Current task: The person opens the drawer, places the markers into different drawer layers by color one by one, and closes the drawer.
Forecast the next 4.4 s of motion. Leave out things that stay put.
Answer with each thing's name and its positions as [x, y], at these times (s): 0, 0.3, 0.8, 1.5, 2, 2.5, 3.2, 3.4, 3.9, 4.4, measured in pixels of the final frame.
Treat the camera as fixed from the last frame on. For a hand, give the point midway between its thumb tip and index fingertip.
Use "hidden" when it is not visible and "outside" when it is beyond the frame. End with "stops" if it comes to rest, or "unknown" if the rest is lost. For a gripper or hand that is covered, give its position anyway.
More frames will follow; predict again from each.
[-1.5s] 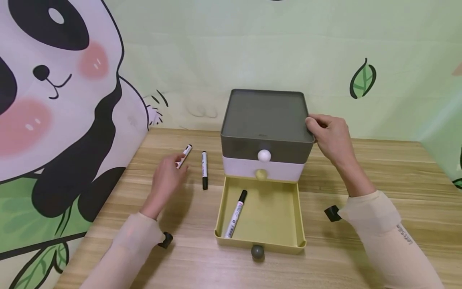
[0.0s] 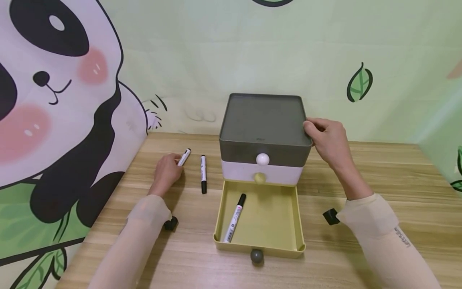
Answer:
white marker with black cap: [181, 162] [181, 163] [179, 160] [177, 159] [184, 166] [188, 174] [198, 183] [203, 188] [221, 199] [233, 206]
left hand: [182, 160] [183, 161] [181, 159] [179, 159] [186, 165] [190, 172] [200, 181] [204, 186] [220, 196] [232, 202]

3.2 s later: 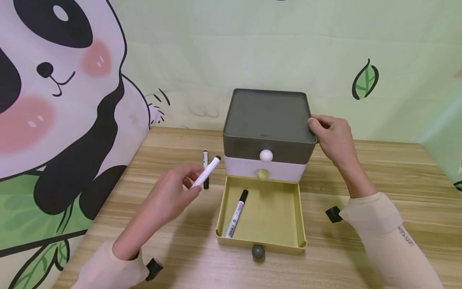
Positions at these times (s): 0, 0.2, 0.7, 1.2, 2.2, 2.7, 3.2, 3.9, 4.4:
white marker with black cap: [201, 178] [207, 183] [224, 195] [236, 202] [255, 218] stops
left hand: [202, 177] [207, 181] [222, 192] [235, 198] [242, 198] [226, 180] [207, 163] stops

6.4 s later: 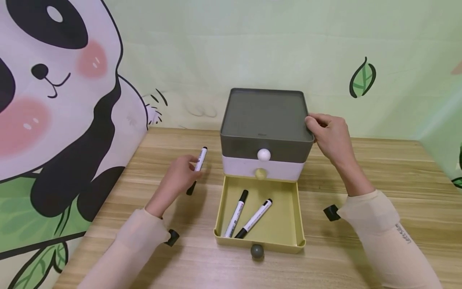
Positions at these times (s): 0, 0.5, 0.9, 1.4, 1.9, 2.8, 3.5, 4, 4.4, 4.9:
white marker with black cap: [197, 170] [197, 176] [201, 189] [211, 199] [229, 203] [244, 210] [250, 213] stops
left hand: [200, 165] [200, 170] [205, 182] [215, 190] [230, 196] [242, 197] [245, 213] [253, 236] [256, 243] [258, 244]

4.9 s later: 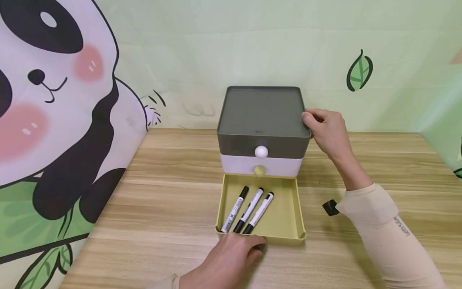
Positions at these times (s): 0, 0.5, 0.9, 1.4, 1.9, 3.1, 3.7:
white marker with black cap: [258, 213] [258, 209] [258, 202] [257, 189] [254, 182] hidden hidden
white marker with black cap: [249, 210] [249, 206] [250, 199] [249, 189] [246, 183] hidden hidden
yellow drawer with dark knob: [260, 210] [260, 207] [260, 202] [259, 194] [259, 188] [260, 182] [260, 182]
left hand: [258, 241] [256, 235] [257, 227] [256, 212] [257, 197] [257, 183] [257, 182]

